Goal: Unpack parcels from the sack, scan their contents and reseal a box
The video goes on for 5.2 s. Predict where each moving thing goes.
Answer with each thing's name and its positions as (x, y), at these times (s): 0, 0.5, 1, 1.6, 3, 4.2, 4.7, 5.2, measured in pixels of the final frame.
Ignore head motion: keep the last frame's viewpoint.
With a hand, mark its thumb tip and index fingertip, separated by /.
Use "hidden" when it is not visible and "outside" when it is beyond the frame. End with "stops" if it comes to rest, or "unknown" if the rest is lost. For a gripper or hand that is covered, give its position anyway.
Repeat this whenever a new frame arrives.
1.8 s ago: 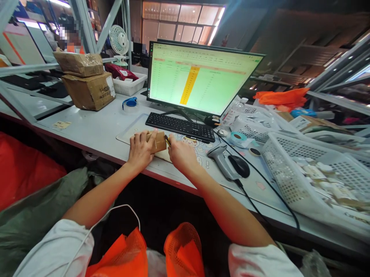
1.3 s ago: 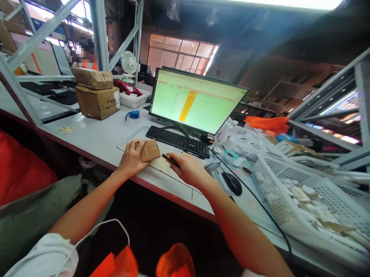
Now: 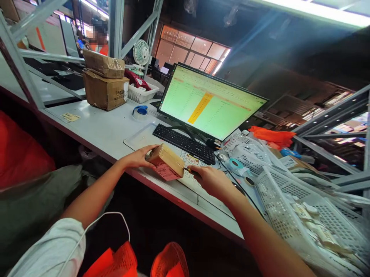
small cardboard box with pink label: (166, 162) (164, 163) (164, 158) (166, 159) (160, 159) (289, 170) hidden hidden
black and yellow utility knife: (195, 174) (197, 173) (208, 185) stops
round white jar with blue label in plastic wrap: hidden hidden (164, 155) (164, 155) (157, 151) hidden hidden (158, 152)
left hand: (155, 168)/(159, 145) (162, 165)/(166, 156) (162, 164)/(164, 160) (164, 162)/(164, 163) (161, 157)/(157, 150) unknown
right hand: (195, 175)/(189, 170) (189, 167)/(189, 162) (170, 147)/(169, 152) (172, 143)/(170, 150) (181, 144)/(166, 144) (289, 194)/(301, 176) unknown

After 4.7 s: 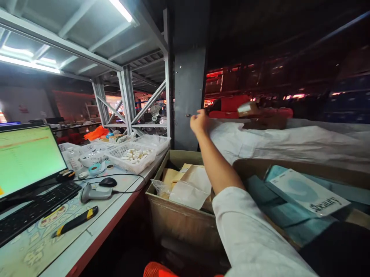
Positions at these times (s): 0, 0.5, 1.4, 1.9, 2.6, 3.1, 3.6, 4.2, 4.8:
gray barcode scanner: (94, 193) (94, 193) (94, 193) (94, 193) (89, 192) (34, 240) (85, 189) (91, 189) (91, 189)
right hand: (196, 116)/(197, 111) outside outside outside (90, 198)/(95, 190) (46, 248)/(50, 242) (88, 194)/(93, 189) (51, 204)/(47, 201) outside

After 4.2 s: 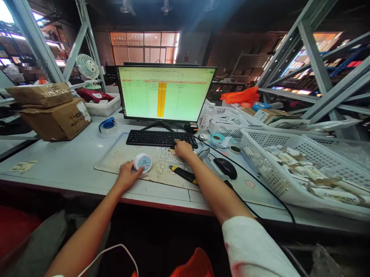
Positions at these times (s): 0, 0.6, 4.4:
gray barcode scanner: (210, 164) (210, 164) (203, 161)
round white jar with blue label in plastic wrap: (143, 162) (134, 157) hidden
left hand: (142, 167)/(139, 167) (131, 158)/(131, 156) (72, 228)/(61, 207)
right hand: (177, 145)/(175, 141) (133, 168)/(135, 146) (199, 167)/(210, 161)

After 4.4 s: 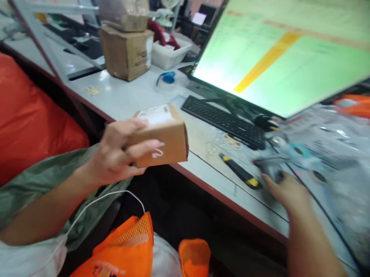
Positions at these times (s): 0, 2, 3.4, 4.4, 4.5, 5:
black and yellow utility knife: (240, 172) (240, 172) (256, 154) (279, 170) (279, 166) (246, 137)
gray barcode scanner: (274, 169) outside stops
brown Sheauty cardboard box: (157, 137) (190, 131) (194, 137) (199, 123) (199, 124) (207, 132)
left hand: (145, 162)/(157, 142) (185, 139)/(176, 120) (187, 147)/(182, 121) (191, 137)/(190, 102) (193, 137)/(204, 106) (199, 143)/(216, 117)
right hand: (264, 172)/(281, 173) (367, 162)/(339, 133) (237, 137)/(226, 135) (245, 151)/(237, 143) (244, 151)/(239, 137) (228, 140)/(228, 120)

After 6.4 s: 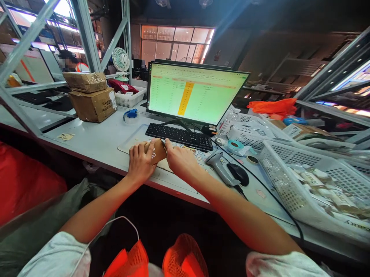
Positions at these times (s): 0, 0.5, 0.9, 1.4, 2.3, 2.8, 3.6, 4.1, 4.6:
black and yellow utility knife: (165, 146) (170, 150) (175, 162) (182, 151) (194, 165) hidden hidden (215, 182) (215, 182)
brown Sheauty cardboard box: (156, 151) (158, 152) (159, 154) (159, 159) (151, 159) (156, 162) (156, 158) (154, 163) (152, 163)
left hand: (154, 159)/(153, 140) (157, 159)/(157, 141) (157, 160)/(157, 142) (157, 171)/(150, 140) (144, 165)/(137, 142) (153, 165)/(150, 156) (152, 167)/(154, 168) (154, 159)/(155, 149) (154, 161)/(154, 154)
right hand: (173, 156)/(167, 139) (175, 159)/(171, 145) (179, 169)/(173, 159) (176, 155)/(164, 148) (194, 168)/(190, 160) (161, 153)/(160, 147) (158, 140)/(166, 146) stops

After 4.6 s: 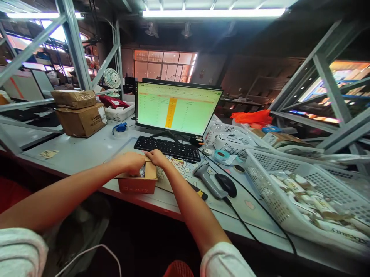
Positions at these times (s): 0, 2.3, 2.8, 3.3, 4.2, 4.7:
brown Sheauty cardboard box: (138, 178) outside hidden hidden hidden hidden
small bottle with white cap: hidden hidden hidden (163, 179) (172, 161) (174, 160)
round white jar in plastic wrap: hidden hidden hidden (137, 172) (133, 172) (126, 167)
round white jar with pinkish lid: hidden hidden hidden hidden (146, 174) (138, 170)
left hand: (138, 176)/(139, 168) (209, 227)/(227, 228) unknown
right hand: (145, 153)/(151, 161) outside unknown

